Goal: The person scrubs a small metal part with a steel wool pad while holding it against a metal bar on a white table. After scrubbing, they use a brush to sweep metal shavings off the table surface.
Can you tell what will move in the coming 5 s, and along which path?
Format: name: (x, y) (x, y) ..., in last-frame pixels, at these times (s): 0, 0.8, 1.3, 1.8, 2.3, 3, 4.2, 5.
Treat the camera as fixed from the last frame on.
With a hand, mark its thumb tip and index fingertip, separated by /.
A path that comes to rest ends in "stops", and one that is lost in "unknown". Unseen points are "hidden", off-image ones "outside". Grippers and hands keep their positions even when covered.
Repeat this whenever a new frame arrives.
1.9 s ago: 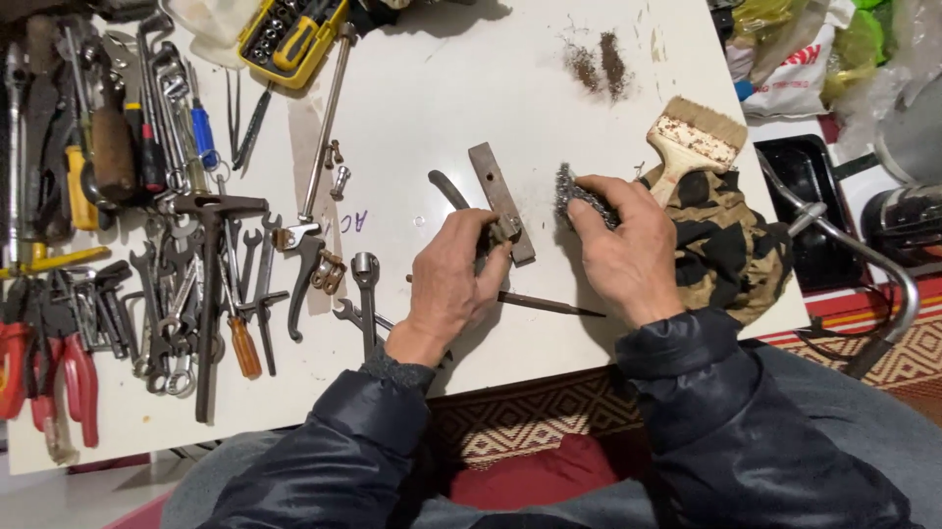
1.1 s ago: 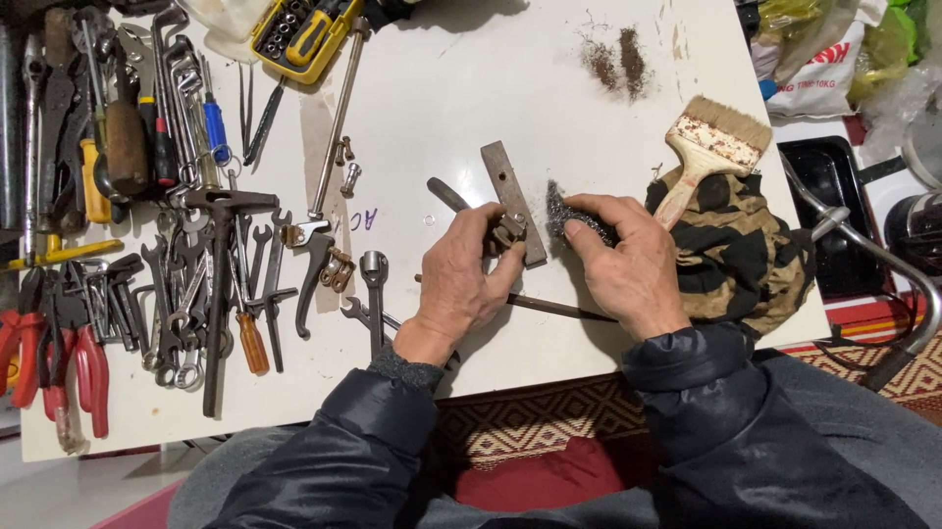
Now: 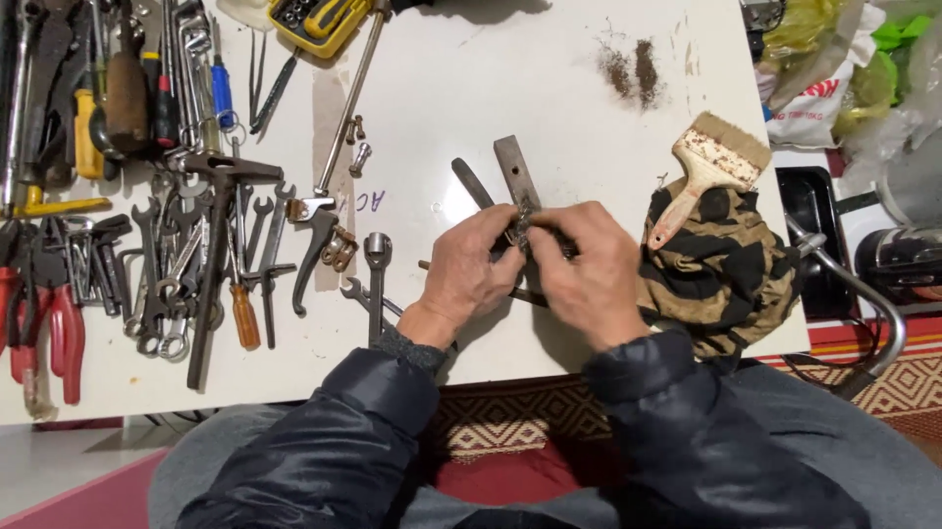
steel wool pad: (536, 229) (531, 213) (545, 220) (540, 208) (555, 219) (548, 210) (551, 210) (556, 219)
right hand: (537, 230)/(533, 219) (537, 222)/(531, 210) (553, 224)/(546, 216) (549, 221)/(533, 218) (561, 229)/(554, 214) (553, 229)/(542, 226) (565, 229)/(550, 220) (560, 235)/(548, 232)

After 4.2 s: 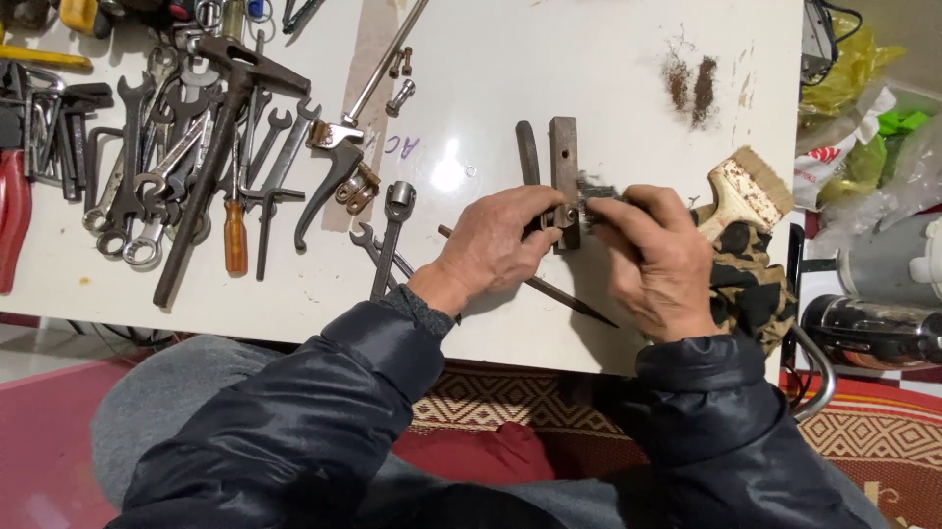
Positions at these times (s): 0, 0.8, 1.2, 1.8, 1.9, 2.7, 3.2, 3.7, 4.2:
steel wool pad: (596, 200) (593, 210) (584, 210) (584, 215) (585, 217) (588, 201) (603, 199) (596, 206) (620, 200)
right hand: (604, 222)/(593, 209) (593, 227)/(581, 221) (588, 223)/(582, 205) (597, 205)/(595, 192) (590, 219)/(592, 204) (583, 211)/(591, 185) (591, 197)/(602, 187) (592, 214)/(603, 187) (614, 206)/(619, 185)

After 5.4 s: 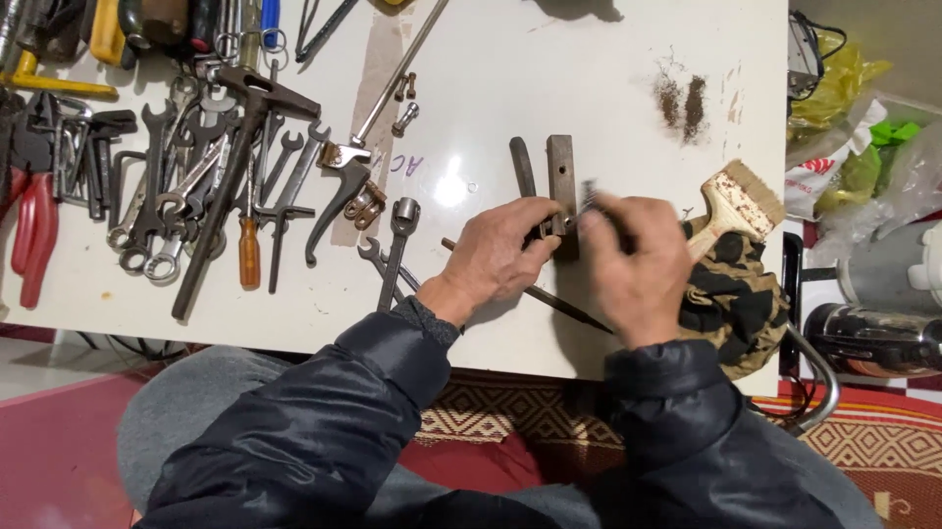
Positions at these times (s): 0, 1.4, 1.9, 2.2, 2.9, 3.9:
steel wool pad: (603, 216) (592, 225) (615, 230) (612, 229) (550, 223) (605, 214)
right hand: (586, 218)/(596, 202) (588, 227)/(588, 206) (603, 234)/(617, 207) (596, 238)/(614, 202) (562, 240)/(557, 213) (607, 230)/(618, 191)

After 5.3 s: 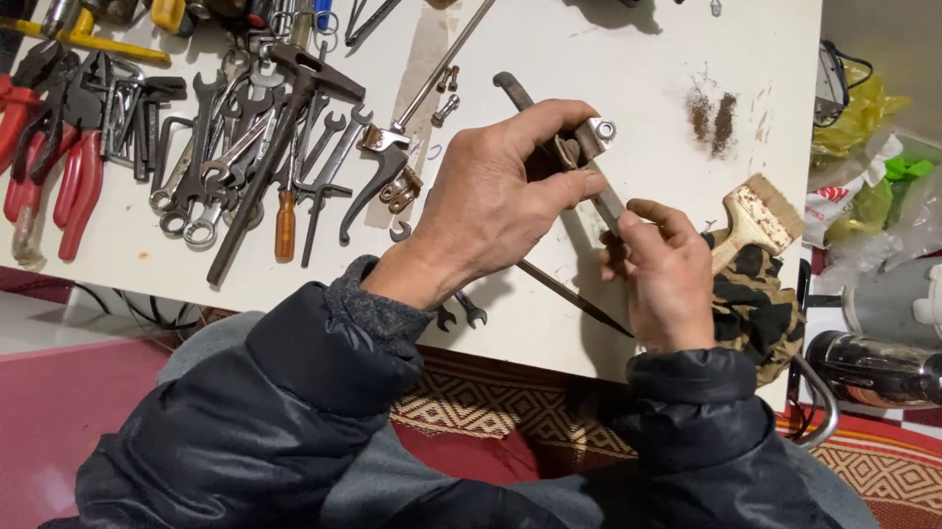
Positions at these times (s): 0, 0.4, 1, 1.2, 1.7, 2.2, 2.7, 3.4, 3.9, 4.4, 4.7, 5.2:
steel wool pad: hidden (673, 286) (673, 286) (664, 267) (665, 279) stops
dark metal lever with clamp: (562, 147) (563, 142) (573, 144) (571, 143) (579, 145) (572, 140) (566, 130) (546, 109) stops
flat metal bar with holes: (608, 206) (545, 233) stops
thin pointed metal file: (551, 282) (551, 282) (551, 282) (551, 282) (551, 282) (551, 282) (530, 280) (493, 260) (488, 273) stops
left hand: (601, 180)/(595, 122) (597, 174)/(590, 115) (608, 175)/(603, 116) (604, 172)/(600, 121) (609, 176)/(603, 123) (604, 174)/(596, 106) (601, 165)/(589, 96) (584, 139)/(570, 81) (585, 139)/(568, 80) (582, 134)/(571, 85) (590, 138)/(577, 63) (589, 135)/(574, 78)
right hand: (623, 215)/(628, 203) (534, 259)/(556, 237) (546, 293)/(564, 298) (629, 268)/(659, 249) (572, 285)/(585, 268) (565, 282)/(573, 283) (545, 317)/(570, 293) (509, 291)/(528, 302) (564, 285)/(582, 279) (533, 253)/(553, 222) (516, 270)/(522, 276) (597, 237)/(603, 237)

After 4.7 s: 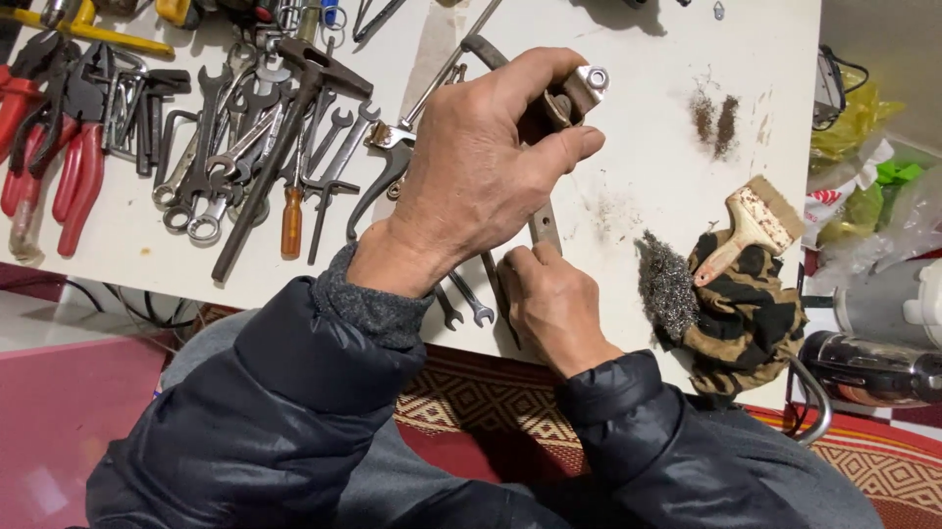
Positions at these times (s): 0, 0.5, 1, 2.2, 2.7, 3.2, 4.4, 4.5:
dark metal lever with clamp: (558, 104) (555, 104) (550, 108) (416, 184) (419, 187) (462, 189) (435, 179) (438, 181)
wooden-handled paintbrush: (754, 226) (754, 226) (735, 219) (764, 203) (604, 290) (678, 238) (692, 164) (720, 162)
left hand: (596, 138)/(585, 64) (595, 134)/(581, 78) (589, 139)/(573, 70) (520, 178)/(524, 193) (544, 194)/(548, 185) (533, 245)/(526, 259) (492, 243)/(500, 250) (496, 244)/(500, 254)
right hand: (517, 269)/(522, 275) (597, 237)/(603, 236) (735, 215)/(727, 212) (830, 227)/(821, 181) (636, 285)/(614, 272) (719, 232)/(712, 216) (711, 165)/(717, 142) (753, 156)/(764, 147)

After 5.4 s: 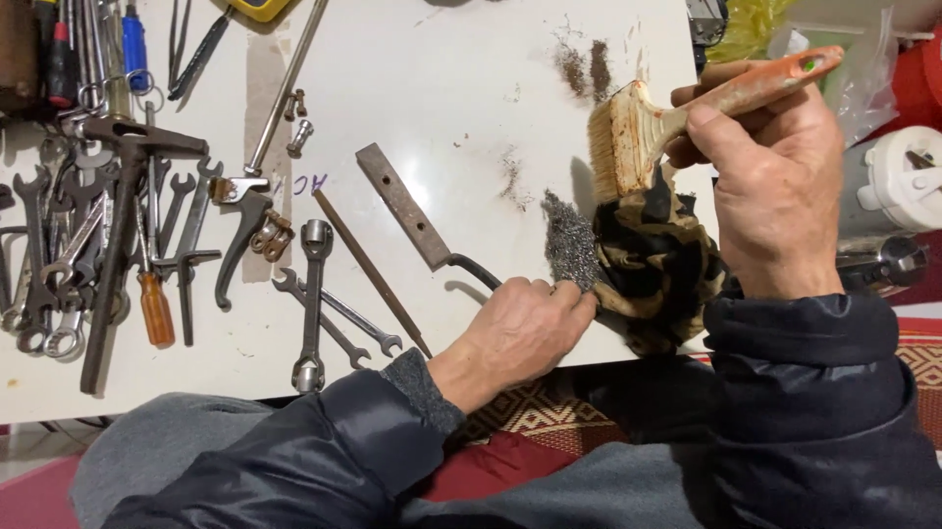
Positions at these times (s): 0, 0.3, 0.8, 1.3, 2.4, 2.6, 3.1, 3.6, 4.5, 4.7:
steel wool pad: (570, 244) (549, 224) (382, 75) stops
dark metal lever with clamp: (477, 272) (431, 255) (312, 209) (419, 201) (372, 177) (369, 180) (376, 183) (361, 169) (257, 129) (258, 137)
wooden-handled paintbrush: (652, 132) (672, 136) (554, 239) (518, 189) (578, 72) (579, 102) (569, 136) (536, 142) (471, 150) (564, 93)
left hand: (568, 304)/(571, 309) (553, 283)/(551, 277) (490, 201)/(495, 172) (466, 172)/(453, 132) (418, 137)/(403, 99) (418, 140)/(401, 100) (418, 145)/(406, 106) (405, 131)/(389, 91) (312, 75)/(275, 23) (315, 85)/(279, 35)
right hand: (702, 104)/(704, 78) (729, 109)/(726, 82) (576, 210)/(567, 203) (550, 163)/(544, 147) (614, 59)/(626, 36) (615, 45)/(644, 43) (587, 122)/(594, 115) (558, 102)/(569, 86) (502, 109)/(507, 113) (593, 55)/(607, 53)

